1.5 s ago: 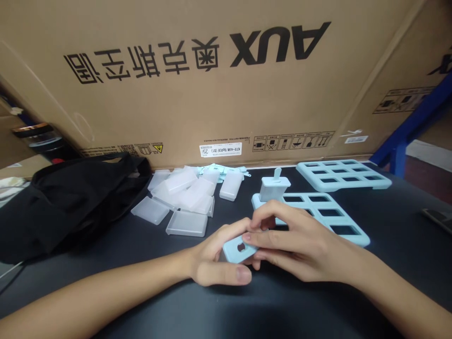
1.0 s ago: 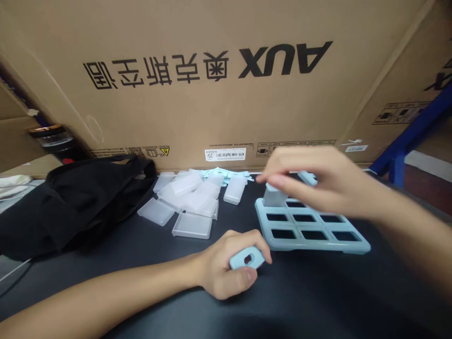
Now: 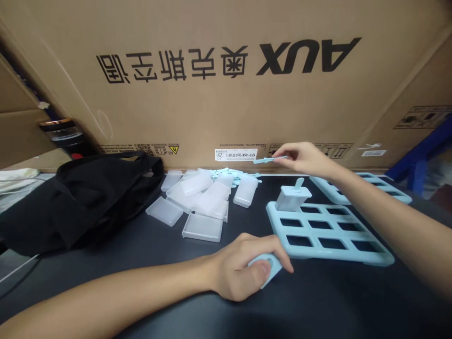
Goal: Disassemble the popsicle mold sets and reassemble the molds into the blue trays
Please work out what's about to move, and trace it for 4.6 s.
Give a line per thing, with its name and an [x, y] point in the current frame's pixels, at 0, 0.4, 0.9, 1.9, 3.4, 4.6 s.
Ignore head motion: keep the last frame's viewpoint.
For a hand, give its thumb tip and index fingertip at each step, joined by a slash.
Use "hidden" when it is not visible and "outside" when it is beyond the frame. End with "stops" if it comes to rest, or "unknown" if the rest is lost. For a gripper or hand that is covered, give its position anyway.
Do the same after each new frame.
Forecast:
clear popsicle mold with blue lid: [266, 268] [263, 254] [263, 256] [266, 255] [266, 257] [321, 200]
blue popsicle stick: [272, 159] [342, 172] [302, 247] [366, 237] [283, 256] [335, 182]
left hand: [277, 269]/[290, 273] [285, 269]/[286, 260] [292, 277]/[281, 269] [295, 282]/[287, 259] [282, 277]/[282, 251] [283, 275]/[300, 266]
right hand: [274, 161]/[276, 162] [349, 172]/[357, 168] [297, 251]/[300, 246] [367, 229]/[330, 252] [285, 273]/[269, 255] [337, 199]/[330, 191]

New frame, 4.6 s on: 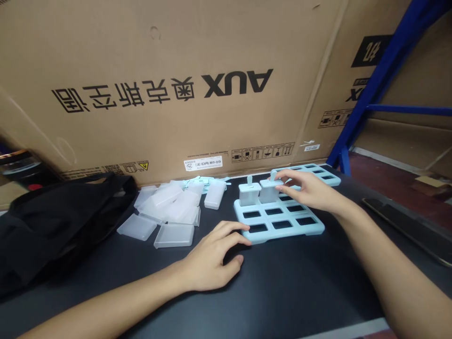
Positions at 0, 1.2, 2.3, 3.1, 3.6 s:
left hand: [239, 258]/[252, 247] [239, 261]/[249, 253] [238, 255]/[245, 245] [237, 254]/[244, 242] [236, 267]/[240, 265]
right hand: [275, 188]/[273, 182] [274, 187]/[276, 186] [239, 163]/[241, 171] [208, 181]/[206, 180] [225, 161]/[220, 159]

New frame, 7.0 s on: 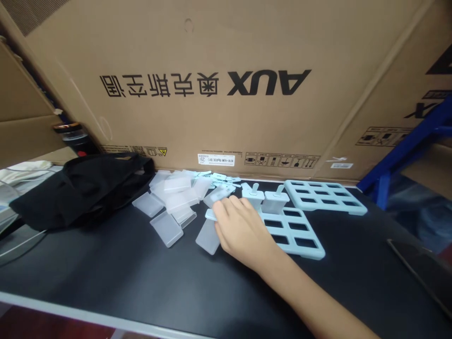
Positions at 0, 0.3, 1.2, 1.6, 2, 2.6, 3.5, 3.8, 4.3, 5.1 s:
clear popsicle mold: [208, 236] [203, 238] [208, 235] [206, 231] [201, 232] [195, 244] [195, 249] [193, 241] [191, 234] [198, 237]
blue slotted mold lid: [212, 215] [211, 215] [218, 219] [212, 228] [207, 227] [205, 244] [207, 251] [204, 242] [200, 236] [209, 234]
blue popsicle stick: hidden hidden hidden hidden hidden hidden [225, 182] [219, 169] [213, 213] [226, 226]
right hand: [222, 217]/[219, 220] [216, 218]/[216, 224] [223, 223]/[218, 226] [222, 229]/[215, 233] [216, 230]/[216, 234] [213, 219]/[215, 223] [234, 187]/[232, 186] [225, 171]/[225, 168] [225, 208]/[224, 209] [235, 226]/[231, 226]

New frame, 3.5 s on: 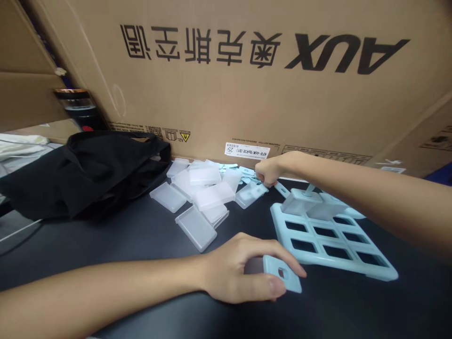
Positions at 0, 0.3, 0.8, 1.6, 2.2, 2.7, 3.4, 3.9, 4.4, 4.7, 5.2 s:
clear popsicle mold: [256, 266] [252, 256] [248, 245] [251, 248] [255, 255] [303, 234] [355, 212] stops
blue slotted mold lid: [282, 273] [277, 260] [271, 251] [273, 248] [280, 254] [329, 230] [381, 204] [372, 205] [362, 207] stops
blue popsicle stick: [258, 179] [259, 163] [300, 221] [310, 240] [294, 251] [345, 224] [397, 197] [386, 198] [376, 200] stops
left hand: [290, 289]/[300, 274] [282, 267]/[295, 262] [273, 257]/[289, 251] [286, 279]/[292, 250] [282, 285]/[286, 249] [283, 295]/[300, 259] [284, 299]/[298, 272] [284, 299]/[295, 273] [285, 301]/[296, 276] [281, 288]/[294, 273] [261, 203]/[262, 185]
right hand: [269, 185]/[269, 184] [267, 165]/[266, 162] [323, 217]/[328, 219] [323, 242]/[329, 243] [287, 272]/[287, 256] unknown

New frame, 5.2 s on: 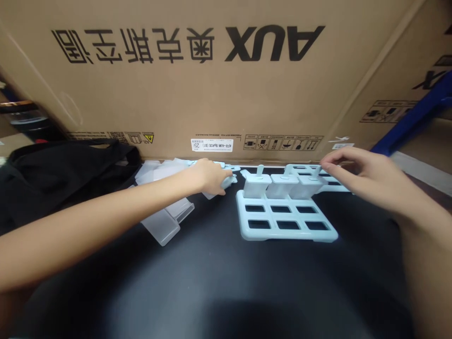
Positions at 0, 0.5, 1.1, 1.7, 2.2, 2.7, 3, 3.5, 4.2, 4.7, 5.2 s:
clear popsicle mold: hidden hidden hidden hidden [220, 200] [215, 242] [209, 285] [181, 262] [224, 254] [242, 268] [236, 235]
blue slotted mold lid: [229, 181] [231, 180] [222, 181] [225, 188] [233, 207] [232, 226] [232, 243] [211, 246] [246, 205] [259, 186] [233, 222]
left hand: [226, 192]/[229, 175] [230, 188]/[234, 175] [216, 184]/[222, 176] [222, 195]/[226, 191] [219, 210]/[226, 208] unknown
right hand: [323, 167]/[325, 168] [331, 167]/[331, 171] [330, 169]/[329, 172] [330, 169]/[330, 172] [333, 169]/[332, 172] [344, 162]/[345, 167] [284, 204]/[288, 213] [226, 252]/[226, 253] [251, 210]/[247, 209] [261, 189]/[261, 184] [237, 220]/[239, 216]

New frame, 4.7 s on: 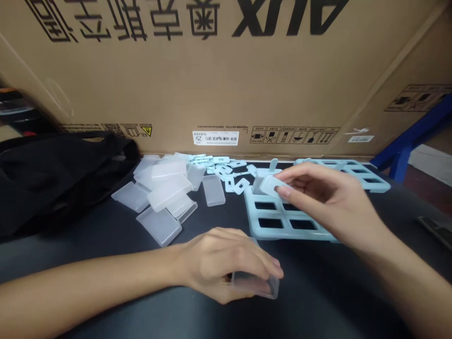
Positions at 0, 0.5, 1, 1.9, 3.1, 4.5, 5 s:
clear popsicle mold: [255, 283] [245, 241] [237, 244] [230, 232] [229, 236] [233, 247] [238, 276]
blue slotted mold lid: [274, 186] [246, 228] [245, 233] [242, 230] [240, 232] [244, 245] [250, 274]
left hand: [270, 302]/[270, 285] [262, 263]/[266, 252] [267, 277]/[263, 236] [245, 264]/[250, 214] [257, 256]/[255, 227] [259, 266]/[263, 241] [256, 303]/[265, 267]
right hand: [276, 190]/[276, 184] [248, 226]/[250, 221] [242, 224]/[239, 224] [247, 220]/[244, 218] [245, 231]/[244, 227] [259, 258]/[245, 242] [228, 163]/[231, 167]

